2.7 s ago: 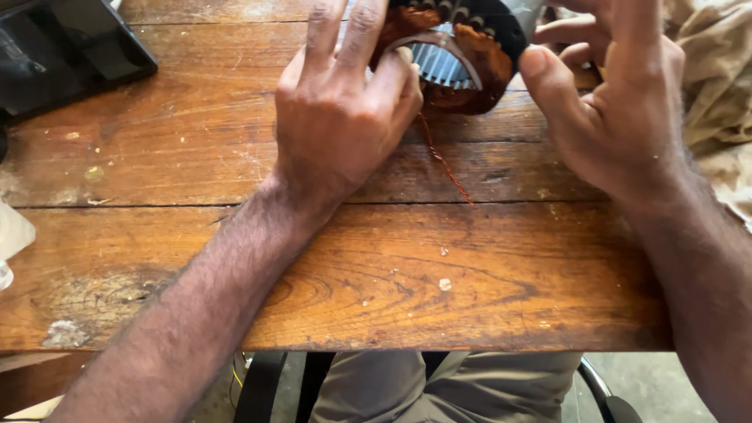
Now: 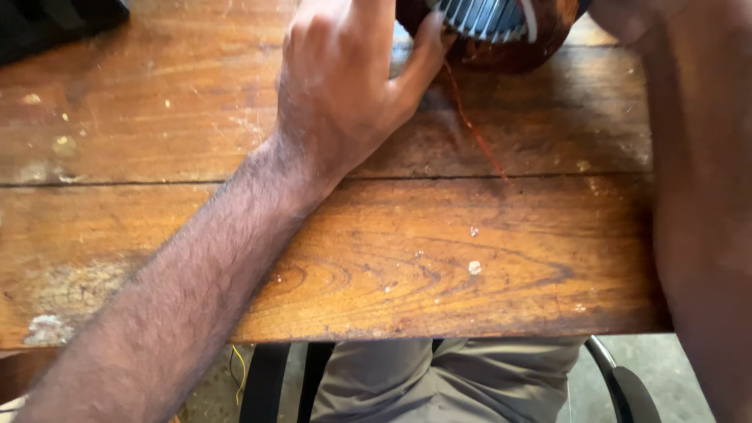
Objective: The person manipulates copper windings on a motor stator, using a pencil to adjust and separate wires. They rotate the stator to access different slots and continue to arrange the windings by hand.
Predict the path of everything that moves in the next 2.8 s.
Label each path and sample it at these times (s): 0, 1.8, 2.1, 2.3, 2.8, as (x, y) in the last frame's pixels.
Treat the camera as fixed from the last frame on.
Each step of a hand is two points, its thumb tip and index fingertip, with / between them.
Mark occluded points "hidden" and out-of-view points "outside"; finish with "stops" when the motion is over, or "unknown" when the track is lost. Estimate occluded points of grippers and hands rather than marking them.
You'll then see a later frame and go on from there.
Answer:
motor stator with copper windings: (491, 18) (498, 5) (497, 3) outside outside
left hand: (431, 25)/outside (402, 8)/(399, 17) (400, 8)/(398, 22) (405, 26)/(401, 29) (471, 17)/outside

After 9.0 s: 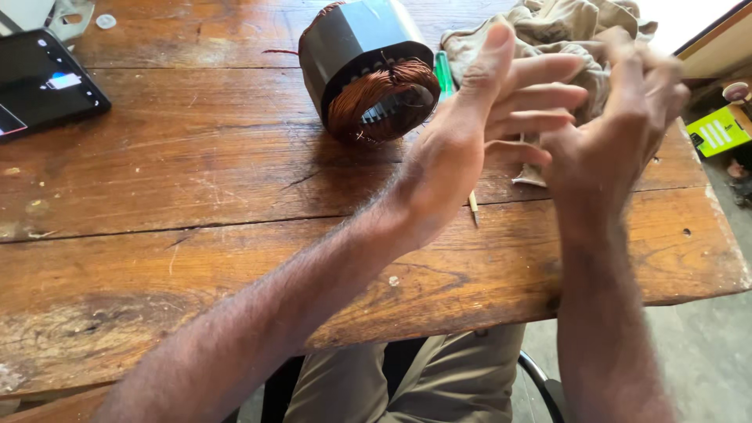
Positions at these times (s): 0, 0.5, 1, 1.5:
beige cloth rag: (558, 53) (572, 65) (565, 57) (629, 89)
left hand: (505, 58)/(576, 66) (583, 25)/(576, 49) (605, 60)/(622, 76) (604, 22)/(635, 30)
right hand: (554, 95)/(593, 62) (634, 59)/(624, 79) (620, 62)/(616, 77) (679, 44)/(673, 45)

